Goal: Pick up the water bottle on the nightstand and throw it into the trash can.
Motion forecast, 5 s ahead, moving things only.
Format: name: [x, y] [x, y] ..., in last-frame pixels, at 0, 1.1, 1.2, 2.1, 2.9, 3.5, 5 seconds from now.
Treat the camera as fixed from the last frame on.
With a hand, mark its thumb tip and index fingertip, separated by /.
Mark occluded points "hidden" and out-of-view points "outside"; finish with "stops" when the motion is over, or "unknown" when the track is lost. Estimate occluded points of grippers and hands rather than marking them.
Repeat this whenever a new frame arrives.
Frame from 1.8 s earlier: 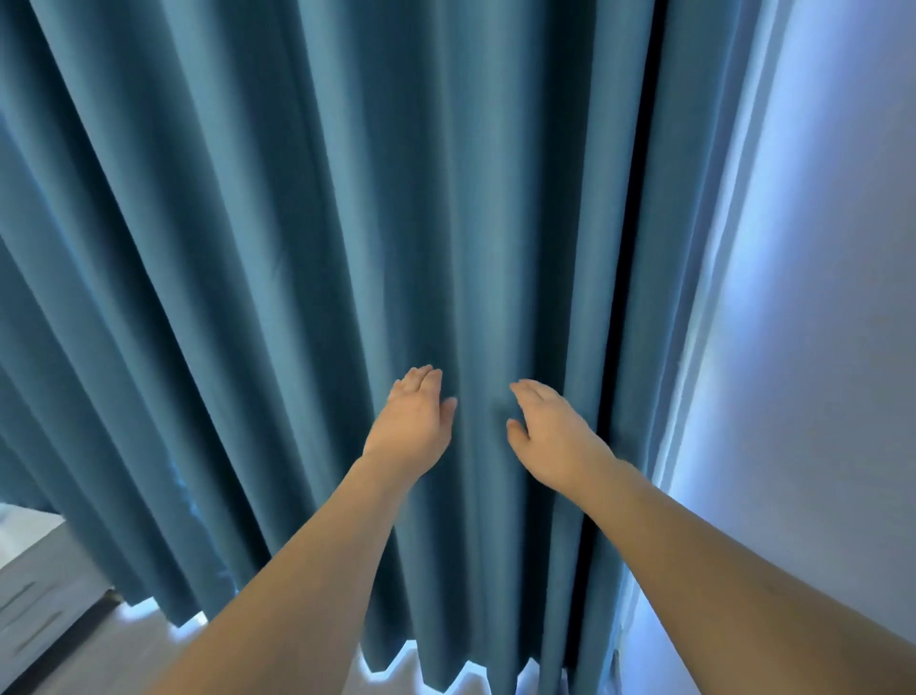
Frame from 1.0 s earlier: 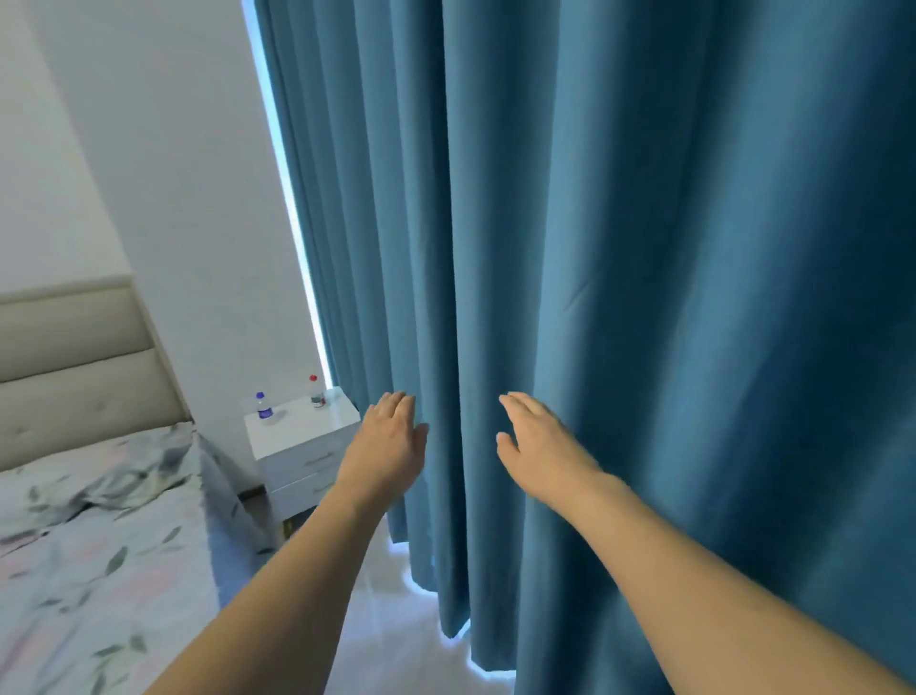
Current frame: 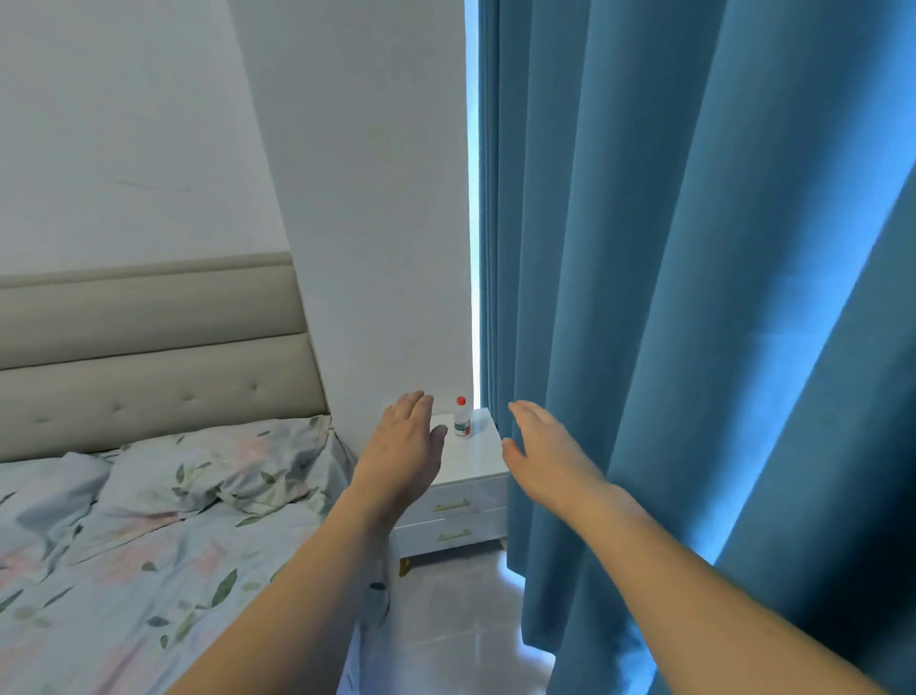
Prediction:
blue-capped water bottle: [400, 422] [400, 422] [400, 422] hidden [344, 336] [208, 366] outside
red-capped water bottle: [462, 418] [462, 418] [462, 418] [453, 416] [383, 332] [243, 341] outside
left hand: [441, 420]/[429, 392] [404, 290]/[396, 282] [399, 292]/[391, 285] [407, 408]/[402, 408] [338, 326]/[332, 323] [195, 351]/[182, 348] outside
right hand: [507, 432]/[507, 397] [451, 299]/[452, 293] [444, 303]/[447, 297] [455, 406]/[456, 406] [380, 317]/[381, 316] [231, 327]/[226, 324] outside

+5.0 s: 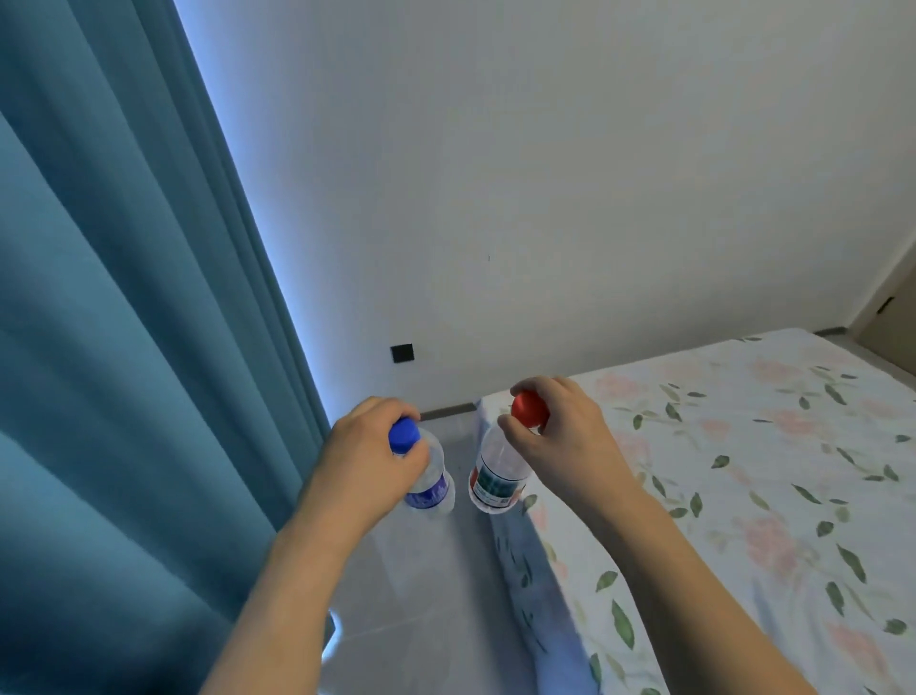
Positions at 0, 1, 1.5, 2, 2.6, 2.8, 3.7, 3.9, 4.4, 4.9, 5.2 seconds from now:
blue-capped water bottle: [425, 474] [358, 293] [356, 249] [383, 219] [472, 192] [504, 185] [616, 177] [638, 180] [693, 169] [751, 153] [783, 146]
red-capped water bottle: [502, 461] [405, 281] [401, 236] [418, 213] [497, 196] [523, 190] [622, 178] [652, 177] [715, 169] [772, 159] [809, 149]
left hand: [415, 436]/[421, 416] [343, 233]/[344, 223] [345, 192]/[348, 184] [372, 167]/[375, 161] [465, 147]/[472, 143] [500, 144]/[507, 142] [626, 149]/[631, 147] [650, 151]/[655, 149] [707, 137]/[713, 135] [766, 121]/[771, 120] [800, 116]/[805, 114]
right hand: [502, 412]/[508, 390] [390, 224]/[396, 211] [389, 183]/[394, 174] [406, 165]/[412, 158] [494, 156]/[498, 152] [523, 154]/[530, 150] [632, 149]/[644, 144] [664, 150]/[677, 145] [728, 138]/[743, 135] [787, 128]/[800, 124] [822, 121]/[837, 116]

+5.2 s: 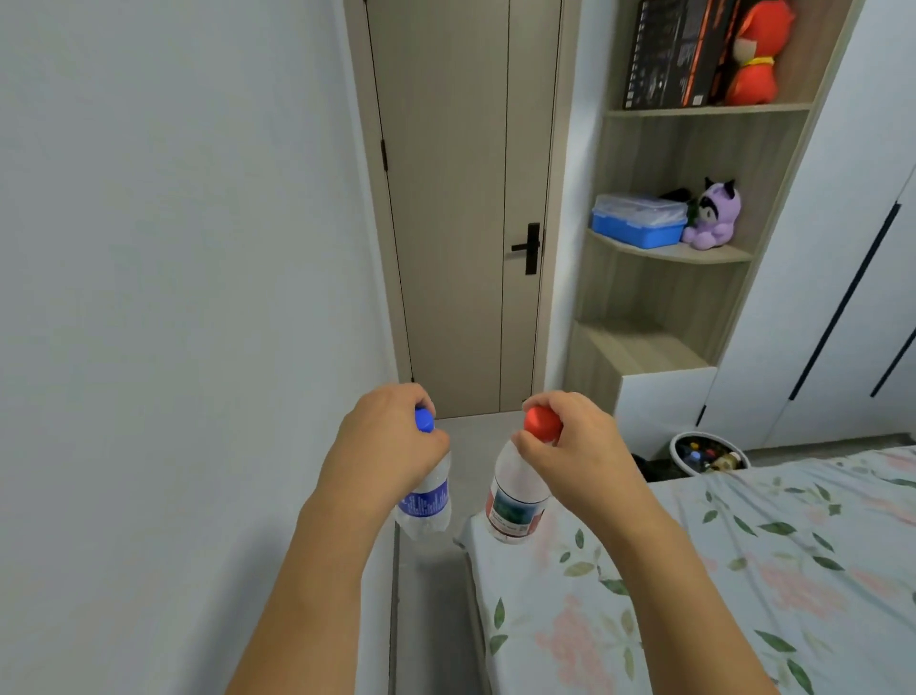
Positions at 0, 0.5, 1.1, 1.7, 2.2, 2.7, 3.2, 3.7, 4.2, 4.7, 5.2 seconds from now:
blue-capped water bottle: [426, 487] [443, 381] [441, 300] [443, 256] [451, 247] [486, 229] [560, 231] [635, 248] [673, 351] [669, 407] [695, 422]
red-capped water bottle: [520, 484] [513, 382] [492, 302] [484, 260] [486, 249] [514, 243] [587, 249] [659, 265] [687, 371] [680, 422] [696, 435]
left hand: [431, 430]/[435, 420] [446, 345]/[449, 339] [444, 274]/[447, 269] [448, 237]/[449, 234] [457, 232]/[458, 230] [492, 217]/[494, 215] [572, 220]/[575, 218] [648, 239]/[651, 238] [683, 342]/[688, 342] [676, 396]/[683, 394] [693, 412]/[697, 411]
right hand: [514, 430]/[521, 399] [508, 342]/[512, 327] [491, 276]/[495, 268] [487, 241]/[491, 233] [489, 235]/[493, 230] [519, 231]/[524, 228] [597, 237]/[605, 233] [673, 255]/[684, 252] [696, 367]/[708, 367] [686, 422]/[694, 422] [700, 439]/[704, 439]

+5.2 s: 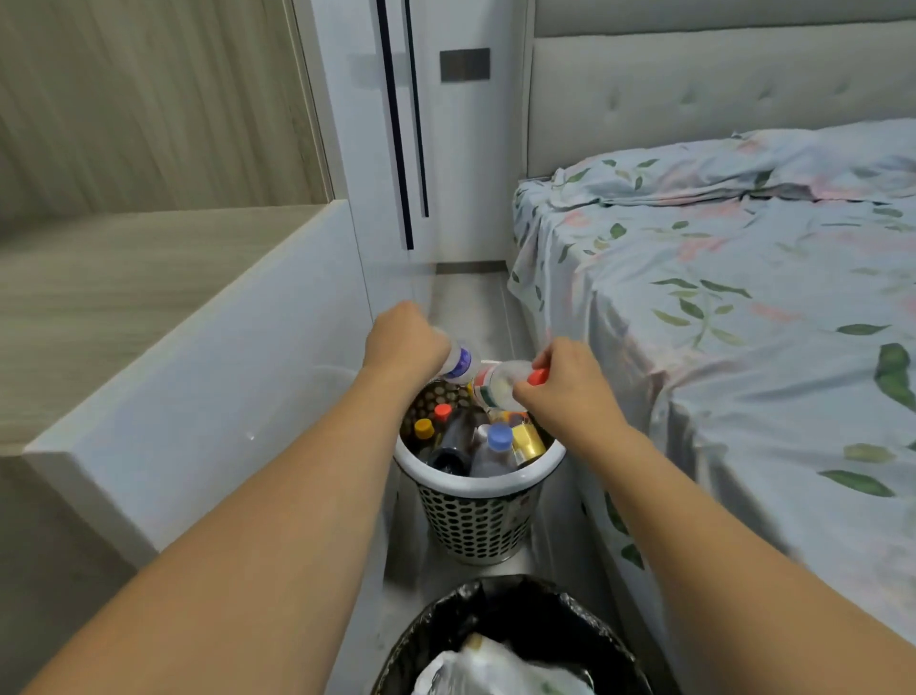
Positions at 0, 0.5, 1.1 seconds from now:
blue-capped water bottle: [455, 361] [439, 387] [435, 397]
red-capped water bottle: [505, 385] [485, 384] [474, 396]
left hand: [426, 341]/[425, 334] [448, 405]/[421, 395] [429, 400]/[406, 393]
right hand: [527, 381]/[536, 371] [495, 397]/[502, 409] [505, 404]/[511, 378]

